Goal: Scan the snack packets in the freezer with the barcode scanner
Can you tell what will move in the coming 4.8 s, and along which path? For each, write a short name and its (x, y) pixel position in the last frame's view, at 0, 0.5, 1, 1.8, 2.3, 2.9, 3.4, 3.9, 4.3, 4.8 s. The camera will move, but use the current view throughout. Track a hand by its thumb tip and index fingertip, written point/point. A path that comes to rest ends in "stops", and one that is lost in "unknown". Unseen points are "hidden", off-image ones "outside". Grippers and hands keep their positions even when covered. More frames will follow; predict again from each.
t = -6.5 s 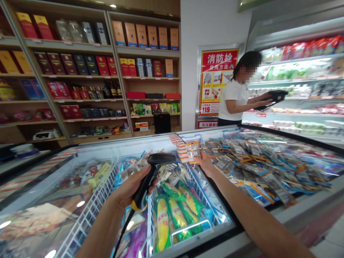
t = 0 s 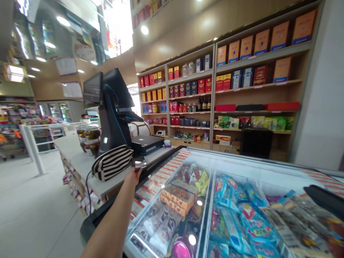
dark smartphone: (140, 163) (143, 161) (146, 169) hidden hidden hidden hidden hidden hidden hidden
left hand: (134, 164)/(136, 164) (139, 160)/(141, 161) (213, 174)/(211, 171) outside outside outside unknown

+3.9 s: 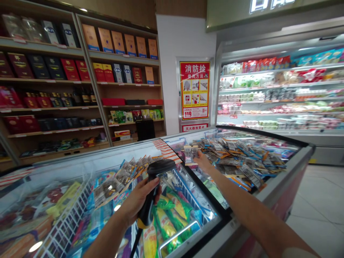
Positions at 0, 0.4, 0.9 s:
black and yellow barcode scanner: (154, 183) (149, 175) (153, 178)
left hand: (161, 179)/(160, 188) (155, 170)/(154, 180) (164, 177)/(159, 184)

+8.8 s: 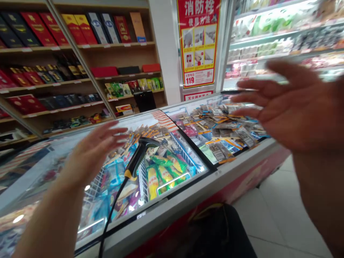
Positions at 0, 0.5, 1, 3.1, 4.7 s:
black and yellow barcode scanner: (140, 152) (140, 152) (142, 151) (155, 133) (154, 121)
clear snack packet with orange edges: (218, 151) (218, 151) (219, 150) hidden (190, 118)

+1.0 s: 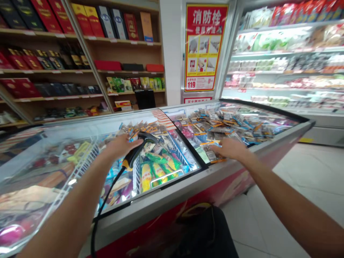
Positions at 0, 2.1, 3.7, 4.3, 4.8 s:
black and yellow barcode scanner: (139, 145) (153, 129) (153, 118) (136, 49) (161, 131)
clear snack packet with orange edges: (211, 151) hidden (188, 119) (189, 122) (188, 123)
left hand: (146, 139)/(138, 143) (154, 121)/(155, 132) (155, 108)/(157, 117) (144, 47)/(141, 57) (165, 119)/(167, 129)

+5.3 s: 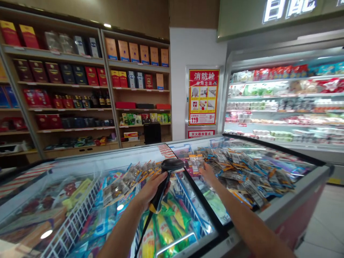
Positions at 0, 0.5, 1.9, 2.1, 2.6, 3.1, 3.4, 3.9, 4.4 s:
black and yellow barcode scanner: (165, 178) (159, 181) (158, 184) (158, 184) (157, 183) (142, 179) (150, 179) (157, 181) (158, 182)
clear snack packet with orange edges: (196, 163) (196, 161) (194, 164) (193, 164) (194, 164) (178, 164) (169, 164) hidden hidden
left hand: (167, 173)/(169, 181) (160, 174)/(164, 181) (160, 181)/(160, 191) (161, 182)/(160, 192) (158, 179)/(160, 186) (144, 174)/(146, 181) (152, 174)/(154, 184) (160, 176)/(160, 187) (160, 177)/(161, 186)
right hand: (200, 169)/(197, 165) (197, 168)/(195, 163) (199, 163)/(199, 159) stops

